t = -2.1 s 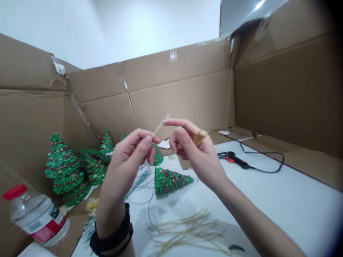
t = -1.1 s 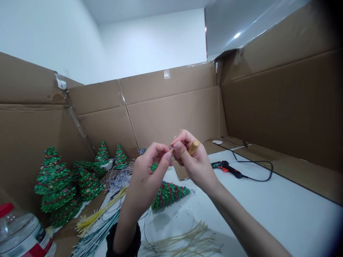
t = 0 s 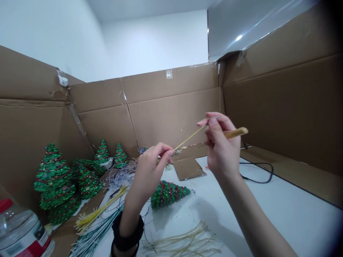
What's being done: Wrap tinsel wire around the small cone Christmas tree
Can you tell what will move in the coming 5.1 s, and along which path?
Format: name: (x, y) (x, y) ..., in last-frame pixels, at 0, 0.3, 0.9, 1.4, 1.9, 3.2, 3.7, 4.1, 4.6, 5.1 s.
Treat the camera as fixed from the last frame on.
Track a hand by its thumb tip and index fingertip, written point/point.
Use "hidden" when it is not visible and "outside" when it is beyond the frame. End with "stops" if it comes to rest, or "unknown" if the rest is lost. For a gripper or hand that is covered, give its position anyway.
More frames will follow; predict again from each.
wooden-handled hook tool: (234, 133) (250, 129) (252, 130) (225, 130) (178, 151) (190, 157) (186, 168) (186, 184) (183, 187) (183, 188)
yellow tinsel wire: (189, 138) (198, 137) (196, 135) (173, 134) (165, 147) (168, 149) hidden hidden hidden hidden
left hand: (171, 151)/(174, 157) (171, 153)/(174, 159) (165, 150)/(167, 157) (152, 145)/(153, 150) (164, 146)/(164, 155) (164, 143)/(162, 163) (161, 178)/(153, 197) (159, 182)/(153, 195) (160, 181)/(158, 189) (161, 181)/(161, 187)
right hand: (213, 117)/(206, 115) (228, 112)/(226, 105) (235, 113)/(228, 108) (216, 118)/(219, 99) (170, 147)/(170, 152) (171, 150)/(174, 158) (179, 167)/(178, 170) (182, 184)/(180, 187) (184, 188)/(181, 188) (182, 188)/(181, 189)

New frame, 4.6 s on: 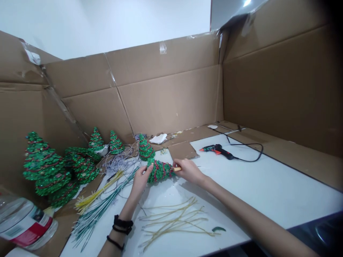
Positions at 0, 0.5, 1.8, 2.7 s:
left hand: (153, 165)/(152, 172) (154, 165)/(155, 170) (165, 173)/(164, 171) (163, 170)/(166, 173)

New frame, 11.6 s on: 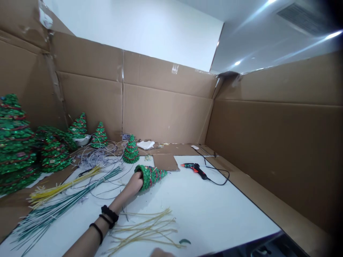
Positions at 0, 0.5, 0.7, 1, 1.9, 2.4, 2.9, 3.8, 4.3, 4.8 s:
small green cone Christmas tree: (151, 176) (151, 175) (150, 176) (146, 175) (146, 178) (149, 177) (147, 178) (149, 178) (151, 182) (151, 183)
wooden-handled hook tool: hidden hidden hidden (156, 182) (157, 176) (184, 164) (197, 161) (184, 166) (178, 168) (175, 169)
black and orange hot glue gun: (196, 168) (196, 168) (196, 168) hidden hidden hidden hidden (193, 161) (166, 159) (163, 161)
left hand: (146, 180)/(151, 180) (151, 176)/(152, 174) (151, 176)/(152, 176) (148, 175)/(151, 175) (148, 175)/(150, 173) (148, 176)/(151, 173) (146, 178)/(148, 173) (150, 177)/(150, 174) (148, 181)/(149, 178) (148, 182)/(150, 178)

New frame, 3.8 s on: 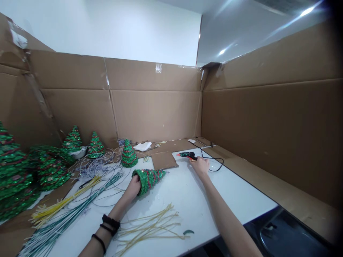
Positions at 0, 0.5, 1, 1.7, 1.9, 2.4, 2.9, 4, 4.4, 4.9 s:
wooden-handled hook tool: (180, 161) (175, 165) (173, 167) (174, 166) (173, 166) (173, 166) (174, 165) hidden hidden (184, 159)
black and orange hot glue gun: (190, 156) (162, 158) (160, 161) (160, 160) (160, 160) (160, 159) (160, 159) (191, 157) (190, 158) (189, 160)
right hand: (190, 159)/(194, 160) (167, 163)/(167, 156) (165, 166)/(165, 158) (168, 164)/(165, 157) (167, 163)/(165, 157) (168, 162)/(165, 156) (167, 162)/(164, 155) (191, 161)/(194, 159) (190, 162)/(193, 160) (181, 156)/(182, 154)

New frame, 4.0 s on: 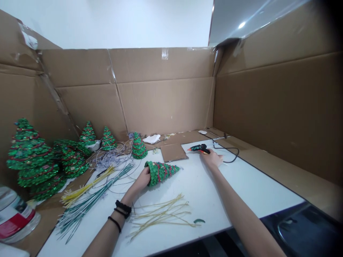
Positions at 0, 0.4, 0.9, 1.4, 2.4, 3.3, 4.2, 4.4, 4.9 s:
wooden-handled hook tool: hidden hidden (194, 151) (171, 163) (169, 165) (169, 163) (171, 157) (169, 159) (165, 158)
right hand: (202, 153)/(205, 150) (201, 154)/(204, 151) (191, 148)/(192, 146) (163, 162)/(161, 162) (161, 164)/(159, 163) (162, 161)/(160, 162) (167, 157)/(167, 157) (165, 159)/(165, 161) (161, 159)/(162, 163)

